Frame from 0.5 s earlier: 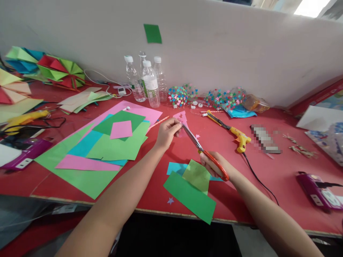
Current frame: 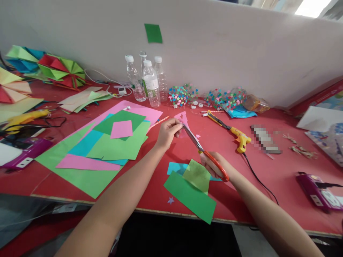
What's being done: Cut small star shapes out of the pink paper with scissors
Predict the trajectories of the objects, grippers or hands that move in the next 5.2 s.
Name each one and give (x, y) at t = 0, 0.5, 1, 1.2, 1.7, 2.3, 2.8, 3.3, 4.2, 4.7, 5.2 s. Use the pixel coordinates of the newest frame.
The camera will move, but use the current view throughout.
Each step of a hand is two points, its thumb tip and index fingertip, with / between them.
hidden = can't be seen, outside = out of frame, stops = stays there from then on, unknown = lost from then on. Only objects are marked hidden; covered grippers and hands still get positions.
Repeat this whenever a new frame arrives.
red-handled scissors: (204, 152) (204, 152) (204, 151) (204, 151) (204, 151) (204, 152) (203, 152) (203, 152) (203, 151) (217, 140) (239, 134)
pink paper with star cutouts: (181, 121) (181, 122) (182, 122) (182, 123) (186, 127) (188, 128) (189, 129) (190, 129) (187, 130) (200, 144) (220, 131)
left hand: (182, 125)/(180, 129) (183, 125)/(181, 129) (182, 125)/(181, 129) (182, 125)/(181, 128) (184, 125)/(181, 127) (184, 125)/(182, 127) (184, 125)/(182, 128) (185, 125)/(183, 128) (184, 125)/(179, 129) (198, 137)/(194, 139) (193, 138)/(191, 141)
right hand: (198, 153)/(204, 166) (197, 152)/(205, 165) (197, 153)/(205, 165) (196, 153)/(206, 165) (198, 153)/(204, 165) (200, 151)/(201, 164) (198, 152)/(203, 165) (198, 153)/(201, 165) (196, 153)/(204, 165) (206, 148)/(211, 151) (227, 137)/(230, 142)

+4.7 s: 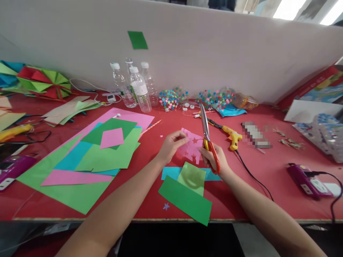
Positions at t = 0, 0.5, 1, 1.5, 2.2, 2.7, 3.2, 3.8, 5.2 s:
red-handled scissors: (208, 141) (229, 133) (223, 135) (224, 134) (212, 139) (217, 137) (201, 145) (200, 150) (198, 152)
pink paper with star cutouts: (192, 146) (211, 132) (206, 135) (205, 135) (191, 138) (192, 133) (172, 126) (167, 122) (169, 120)
left hand: (189, 140)/(185, 142) (185, 141)/(184, 144) (189, 143)/(189, 139) (196, 143)/(197, 137) (195, 145)/(194, 149) (194, 140)/(192, 143) (180, 131)/(178, 133) (174, 130)/(173, 131) (172, 130)/(173, 130)
right hand: (198, 150)/(203, 153) (219, 137)/(221, 142) (214, 139)/(217, 142) (214, 139)/(216, 143) (202, 145)/(205, 149) (205, 143)/(207, 147) (196, 152)/(205, 151) (193, 154)/(206, 158) (191, 156)/(199, 163)

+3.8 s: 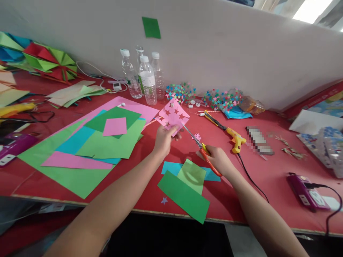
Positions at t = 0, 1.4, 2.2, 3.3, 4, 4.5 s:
right hand: (195, 151)/(208, 157) (194, 154)/(201, 161) (191, 155)/(199, 165) (191, 154)/(199, 164) (193, 153)/(199, 163) (195, 151)/(196, 164)

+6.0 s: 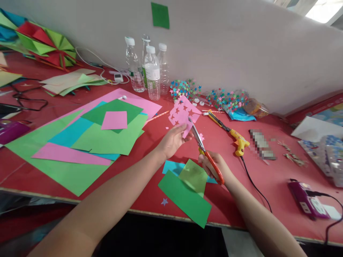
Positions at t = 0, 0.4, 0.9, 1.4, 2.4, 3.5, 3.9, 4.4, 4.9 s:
pink paper with star cutouts: (184, 115) (186, 112) (190, 108) (188, 110) (192, 115) (192, 118) (192, 118) (189, 111) (188, 113)
left hand: (187, 124)/(186, 126) (181, 120)/(178, 120) (185, 121)/(184, 124) (182, 120)/(180, 122) (182, 120)/(181, 125) (184, 123)/(183, 126) (183, 122)/(182, 126) (186, 124)/(186, 131) (188, 124)/(187, 131)

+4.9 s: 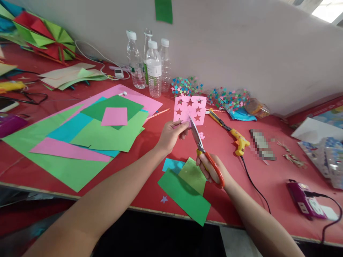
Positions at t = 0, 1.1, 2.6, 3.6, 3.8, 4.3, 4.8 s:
pink paper with star cutouts: (190, 111) (196, 110) (191, 116) (195, 120) stops
left hand: (190, 122)/(189, 130) (185, 119)/(181, 126) (181, 116)/(180, 121) (184, 120)/(184, 124) stops
right hand: (199, 153)/(197, 165) (198, 152)/(202, 164) stops

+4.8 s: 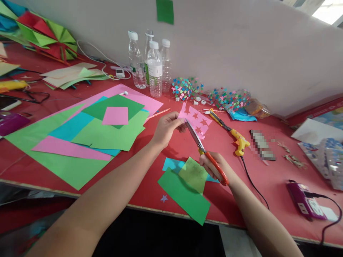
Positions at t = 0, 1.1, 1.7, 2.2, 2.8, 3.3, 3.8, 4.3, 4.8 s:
pink paper with star cutouts: (196, 121) (195, 121) (197, 120) (199, 117) (199, 117) (197, 119) (194, 119) (190, 120) (188, 119)

